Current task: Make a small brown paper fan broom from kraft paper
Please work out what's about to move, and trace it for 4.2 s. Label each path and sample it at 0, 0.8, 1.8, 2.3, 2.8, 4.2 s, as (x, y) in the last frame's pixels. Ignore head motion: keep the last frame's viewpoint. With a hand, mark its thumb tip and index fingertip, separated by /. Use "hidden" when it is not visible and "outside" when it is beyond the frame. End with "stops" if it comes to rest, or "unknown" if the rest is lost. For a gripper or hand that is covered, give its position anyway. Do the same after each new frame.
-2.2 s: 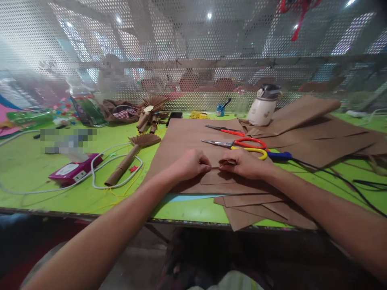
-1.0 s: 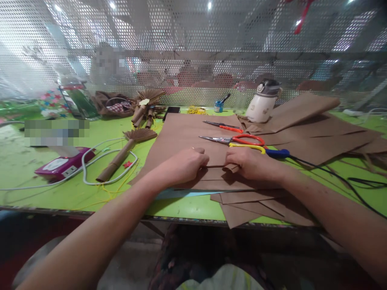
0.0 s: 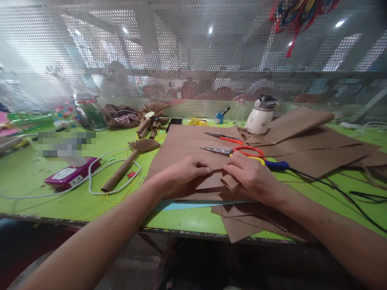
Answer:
pleated brown kraft paper piece: (219, 176) (224, 173) (225, 174) (226, 176) (228, 175) (226, 185)
left hand: (216, 170)/(206, 181) (218, 171)/(223, 176) (221, 172)/(216, 180) (221, 172)/(218, 181) (218, 173)/(210, 183) (221, 172)/(220, 181)
right hand: (230, 174)/(226, 176) (228, 166)/(237, 173) (229, 170)/(231, 176) (231, 170)/(236, 175) (232, 166)/(238, 172) (226, 179)/(229, 183)

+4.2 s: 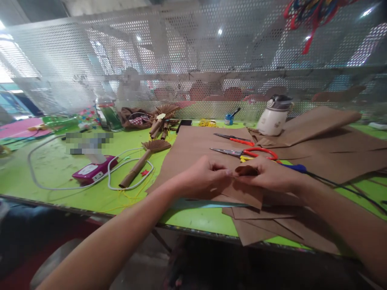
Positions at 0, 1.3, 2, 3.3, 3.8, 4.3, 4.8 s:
pleated brown kraft paper piece: (237, 185) (230, 183) (228, 181) (234, 180) (234, 180) (235, 178) (250, 181)
left hand: (232, 172)/(230, 181) (216, 177)/(216, 181) (222, 169)/(211, 179) (227, 179)/(224, 187) (223, 177)/(220, 183) (225, 176)/(216, 180) (241, 186)/(233, 191)
right hand: (237, 179)/(240, 184) (241, 179)/(240, 184) (235, 185)/(238, 185) (239, 178)/(242, 182) (240, 176)/(252, 179) (242, 169)/(254, 177) (248, 186)/(246, 185)

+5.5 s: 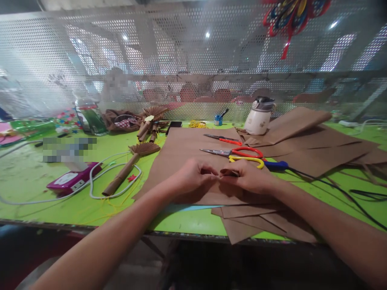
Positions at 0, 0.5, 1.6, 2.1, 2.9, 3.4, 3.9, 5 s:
left hand: (216, 178)/(220, 180) (210, 179)/(210, 181) (208, 179)/(205, 186) (219, 176)/(209, 188) (219, 182)/(216, 188) (212, 183)/(210, 187) (213, 176)/(207, 181) (219, 181)/(219, 184)
right hand: (221, 179)/(228, 183) (221, 178)/(226, 182) (237, 182)/(235, 186) (232, 176)/(232, 182) (224, 181)/(227, 184) (228, 181)/(233, 185) (233, 172)/(236, 178) (220, 182)/(225, 187)

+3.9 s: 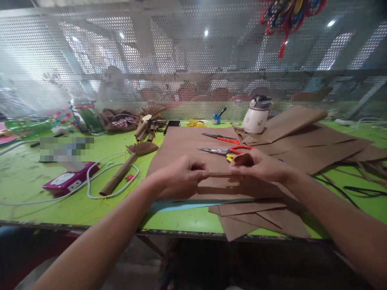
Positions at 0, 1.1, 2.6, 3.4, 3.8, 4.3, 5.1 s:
pleated brown kraft paper piece: (221, 176) (221, 178) (219, 184) (219, 181) (219, 180) (223, 180) (223, 179)
left hand: (210, 174)/(205, 180) (216, 180)/(217, 183) (203, 182)/(202, 187) (213, 173)/(203, 187) (218, 178)/(202, 189) (217, 182)/(212, 190) (214, 182)/(207, 189)
right hand: (230, 170)/(233, 176) (217, 181)/(223, 185) (233, 187)/(235, 187) (229, 180)/(231, 184) (227, 176)/(228, 180) (222, 179)/(230, 182) (227, 177)/(234, 180)

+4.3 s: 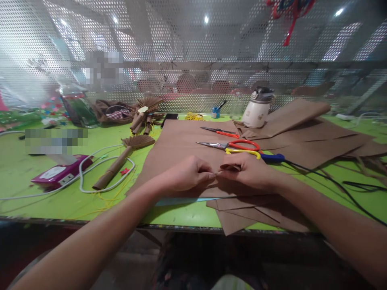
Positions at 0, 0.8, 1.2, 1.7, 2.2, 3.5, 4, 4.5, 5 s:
pleated brown kraft paper piece: (221, 175) (222, 174) (222, 172) (221, 171) (232, 170) (216, 171) (216, 173) (215, 176) (217, 177)
left hand: (215, 176)/(210, 184) (212, 177)/(204, 184) (212, 176)/(206, 182) (210, 174)/(207, 181) (219, 175)/(217, 183) (205, 170)/(205, 174) (206, 173)/(207, 175) (206, 173)/(203, 179) (205, 177)/(203, 179)
right hand: (220, 174)/(229, 177) (225, 172)/(232, 174) (230, 169)/(234, 173) (230, 167)/(230, 171) (232, 181)/(223, 172) (217, 172)/(220, 175) (217, 172)/(219, 177) (223, 171)/(224, 177) (232, 175)/(231, 179)

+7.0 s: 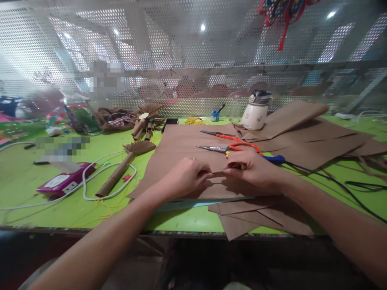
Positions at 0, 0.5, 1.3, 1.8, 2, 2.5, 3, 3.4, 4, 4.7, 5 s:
pleated brown kraft paper piece: (220, 174) (223, 173) (223, 168) (224, 166) (224, 163) (226, 162) (226, 162) (226, 161) (220, 170) (220, 175) (221, 174)
left hand: (211, 177)/(209, 179) (214, 179)/(214, 178) (209, 178)/(208, 176) (212, 171)/(203, 174) (210, 169)/(206, 169) (209, 171)/(209, 166) (209, 172)/(208, 167) (209, 169)/(208, 169) (211, 171)/(210, 177) (211, 176)/(208, 182) (215, 175)/(215, 179)
right hand: (226, 171)/(229, 177) (224, 173)/(223, 176) (231, 168)/(231, 172) (234, 165)/(232, 167) (238, 166)/(233, 165) (243, 163)/(231, 159) (240, 164)/(230, 159) (241, 163)/(233, 160) (228, 166)/(236, 172) (229, 171)/(233, 175) (229, 171)/(233, 175)

